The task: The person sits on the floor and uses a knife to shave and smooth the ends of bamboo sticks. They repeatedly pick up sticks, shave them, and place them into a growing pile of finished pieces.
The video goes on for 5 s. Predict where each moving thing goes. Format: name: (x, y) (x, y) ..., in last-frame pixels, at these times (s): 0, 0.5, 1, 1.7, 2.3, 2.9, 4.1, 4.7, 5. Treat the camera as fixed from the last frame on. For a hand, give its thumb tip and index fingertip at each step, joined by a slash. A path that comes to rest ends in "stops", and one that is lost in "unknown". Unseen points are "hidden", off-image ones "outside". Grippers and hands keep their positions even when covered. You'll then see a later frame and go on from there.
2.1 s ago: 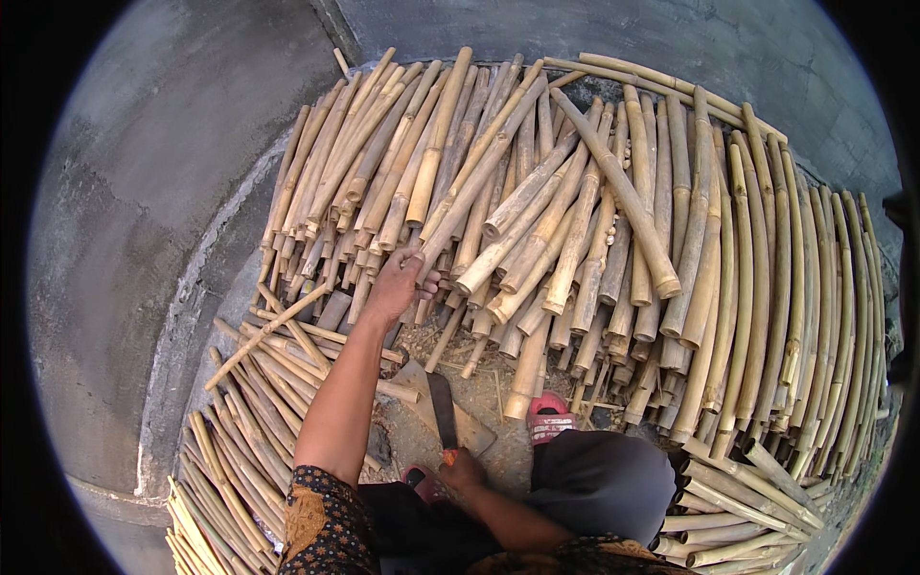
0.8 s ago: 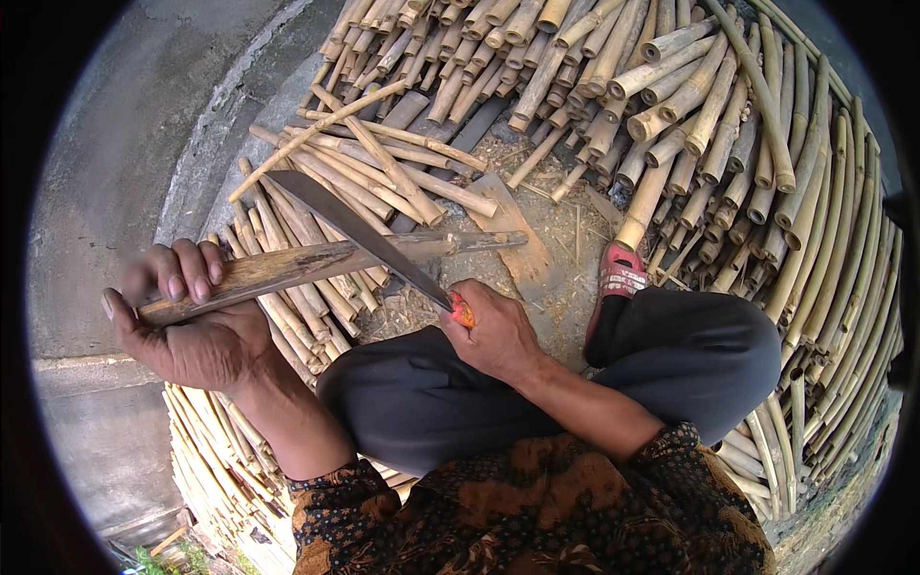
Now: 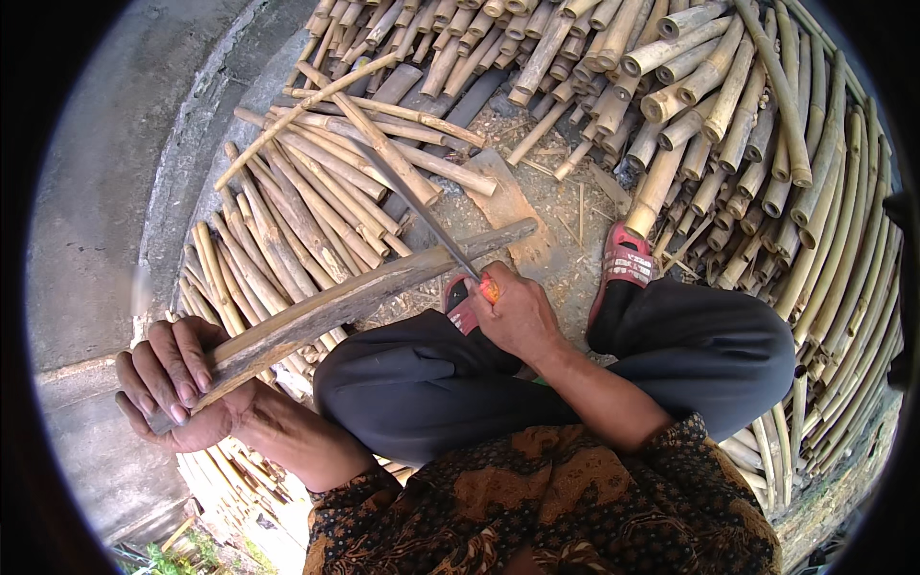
long knife with orange handle: (428, 218) (469, 240) (406, 243) (442, 253) (387, 256) (495, 237) (520, 228) stops
weathered grey-brown bamboo stick: (352, 298) (367, 294) (357, 303) (348, 310) (345, 299) (338, 264) (379, 525) (402, 520) hidden
left hand: (114, 395)/(152, 416) (105, 406)/(157, 422) (106, 369)/(147, 402) (101, 373)/(144, 398) (93, 343)/(134, 374) (94, 311)/(131, 298) (349, 515)/(362, 520) (374, 504)/(373, 512) (301, 377)/(290, 373)
right hand: (478, 293)/(489, 284) (484, 292)/(499, 286) (471, 308)/(482, 295) (476, 308)/(487, 293) (475, 307)/(488, 297) (524, 298)/(532, 294) (539, 287)/(554, 283) stops

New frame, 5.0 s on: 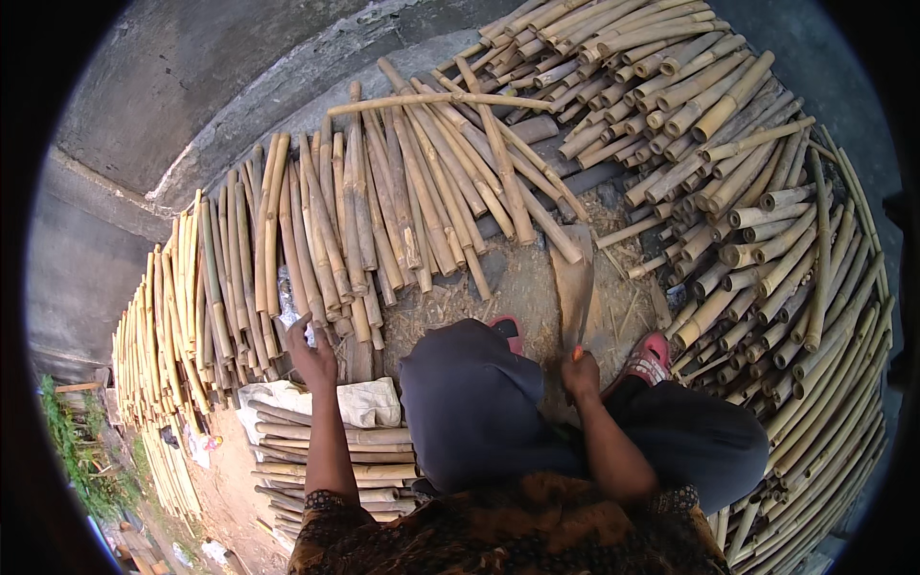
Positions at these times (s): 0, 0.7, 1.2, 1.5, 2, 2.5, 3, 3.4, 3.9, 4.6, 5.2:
long knife with orange handle: (578, 298) (578, 306) (594, 303) (602, 259) (509, 254) (589, 286) (588, 252) (587, 252) (559, 260) (571, 263) (559, 301)
tan-brown bamboo stick: (424, 141) (429, 124) (309, 75) (273, 156) (458, 250) (453, 276) (459, 279) (456, 279) (443, 271) (436, 265) (437, 274)
left hand: (317, 328)/(307, 318) (475, 212)/(471, 198) (238, 37)/(233, 53) unknown
right hand: (565, 356)/(573, 362) (567, 356)/(576, 361) (574, 337)/(568, 346) (584, 319)/(586, 325) (533, 337)/(542, 330) (568, 331)/(570, 336) (580, 324)/(580, 331) (576, 324)/(577, 336) (570, 333)/(573, 336) (572, 335)/(573, 343) (560, 341)/(568, 345)

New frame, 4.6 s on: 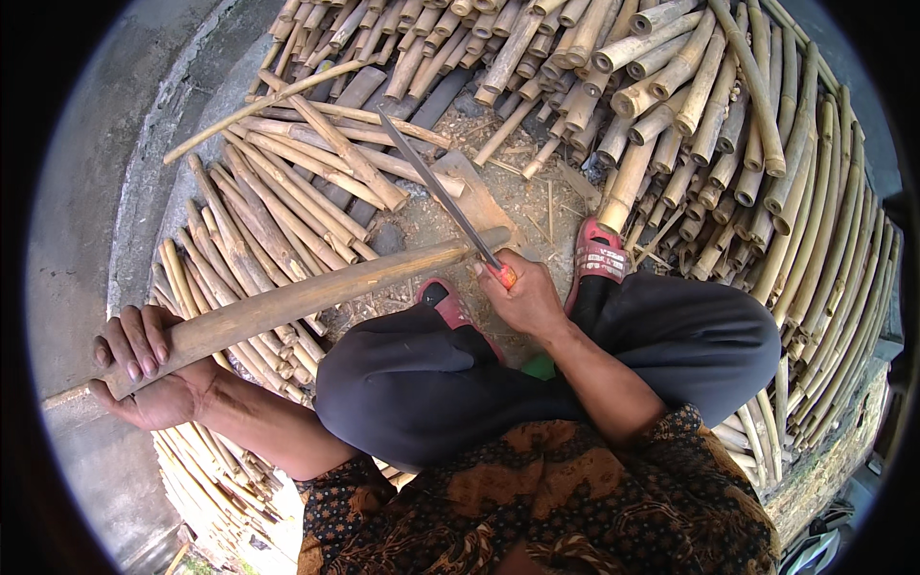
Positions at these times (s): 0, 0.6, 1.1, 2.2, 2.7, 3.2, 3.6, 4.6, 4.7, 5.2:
long knife with orange handle: (448, 204) (460, 247) (423, 238) (457, 229) (505, 227) (504, 216) (508, 214) (512, 220) (512, 220) (522, 216)
tan-brown bamboo stick: (316, 293) (321, 303) (329, 310) (307, 282) (270, 216) (325, 518) (410, 517) hidden hidden hidden
left hand: (92, 383)/(106, 368) (98, 378)/(117, 385) (95, 400)/(114, 402) (81, 399)/(102, 342) (331, 215)/(329, 207) (297, 518)/(312, 520) (379, 510)/(385, 514) (348, 426)/(341, 425) (334, 390)/(327, 388) (360, 268)/(372, 272)
right hand: (488, 277)/(497, 280) (481, 288)/(494, 285) (477, 294)/(485, 288) (482, 285)/(487, 284) (515, 280)/(524, 285) (514, 274)/(517, 280) (514, 270)/(520, 276) (521, 273)/(525, 280) (523, 275)/(528, 283) (532, 270)/(540, 275)

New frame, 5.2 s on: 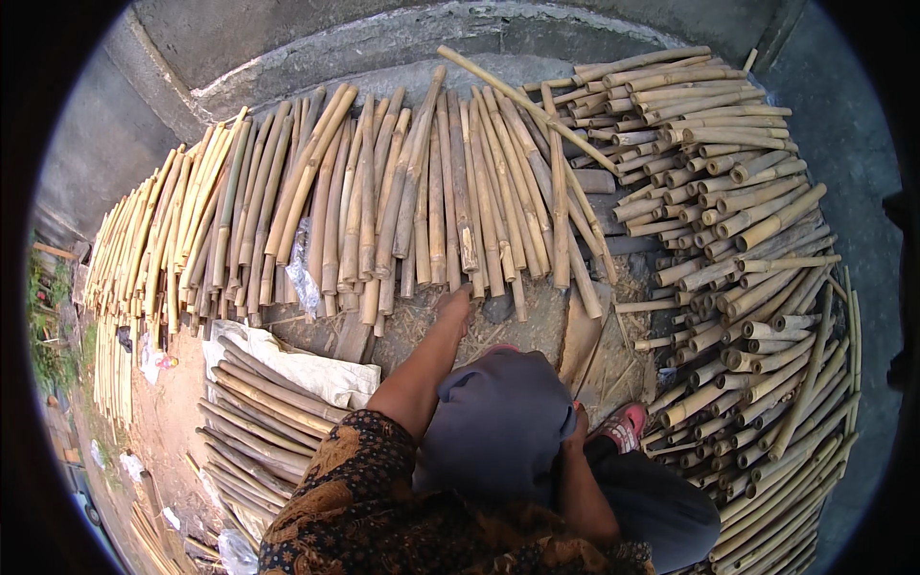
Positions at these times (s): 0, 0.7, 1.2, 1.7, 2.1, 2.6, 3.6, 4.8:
long knife with orange handle: (589, 362) (587, 357) (585, 355) (582, 357) (576, 349) (574, 347) (579, 340) (613, 297)
slender brownish bamboo stick: (418, 155) (411, 182) (376, 167) (337, 139) (435, 134) (437, 143) stops
thick yellow bamboo stick: (783, 216) (783, 216) (783, 216) (783, 216) (783, 216) (783, 216) (764, 160) (647, 319)
left hand: (469, 285)/(471, 295) (387, 259)/(385, 256) (297, 217)/(293, 209) (282, 222)/(294, 217) (426, 167)/(419, 163) (727, 253)/(725, 236) (710, 92)/(685, 81) (583, 145)/(579, 128)
right hand: (561, 402)/(560, 410) (554, 395)/(554, 400) (556, 395)/(557, 400) (552, 396)/(554, 401) (542, 392)/(543, 397) (542, 387)/(540, 391) (546, 372)/(543, 377) (589, 371)/(597, 362)

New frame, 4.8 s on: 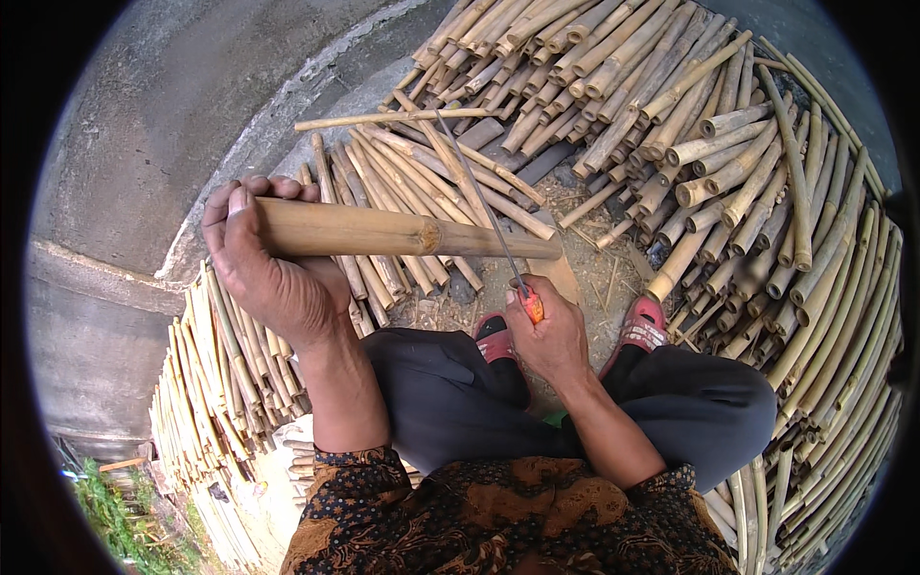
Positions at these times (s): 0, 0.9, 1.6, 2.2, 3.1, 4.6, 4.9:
long knife with orange handle: (492, 223) (517, 243) (501, 242) (419, 260) (490, 237) (481, 223) (483, 242)
thick yellow bamboo stick: (410, 234) (434, 305) (452, 315) (448, 334) (448, 312) (447, 325) (459, 332)
left hand: (229, 205)/(242, 188) (219, 305)/(255, 292) (197, 340)/(267, 325) (188, 430)/(252, 357) (184, 315)/(262, 336) (161, 342)/(247, 338) (165, 303)/(269, 380)
right hand: (509, 298)/(522, 285) (515, 310)/(527, 313) (505, 324)/(518, 327) (480, 360)/(495, 346) (512, 330)/(529, 331) (525, 341)/(540, 342) (517, 341)/(535, 345)

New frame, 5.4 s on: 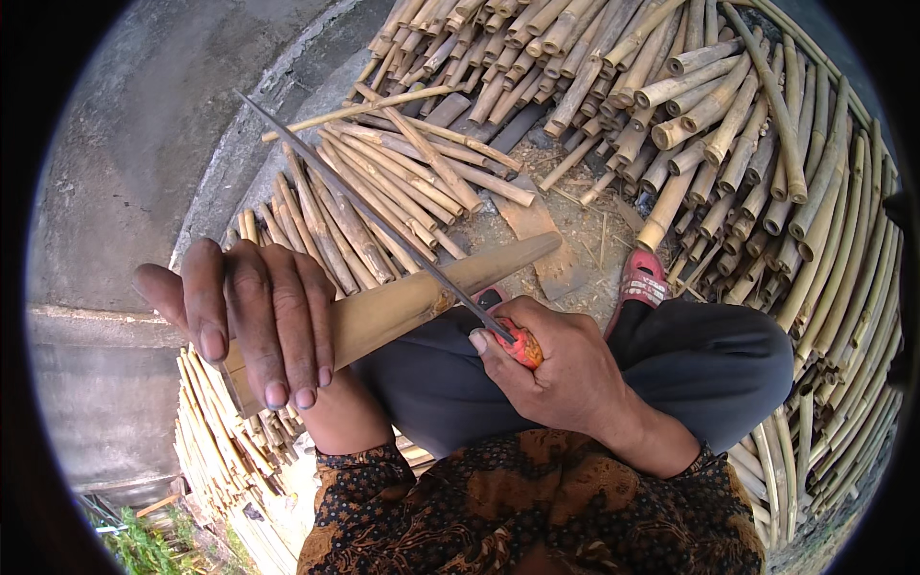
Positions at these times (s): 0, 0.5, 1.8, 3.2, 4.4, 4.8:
long knife with orange handle: (395, 237) (474, 237) (546, 251) hidden (546, 253) (544, 252)
thick yellow bamboo stick: (402, 305) (412, 294) hidden (385, 484) hidden hidden
left hand: (156, 261)/(213, 355) (138, 311)/(214, 349) (256, 378)/(265, 385) (395, 470)/(380, 486) (482, 78)/(470, 75) (533, 6)/(504, 2)
right hand: (485, 343)/(502, 334) (512, 307)/(530, 303) (544, 301)/(555, 304) (570, 285)/(579, 294) (533, 299)/(538, 309) (529, 295)/(533, 309)

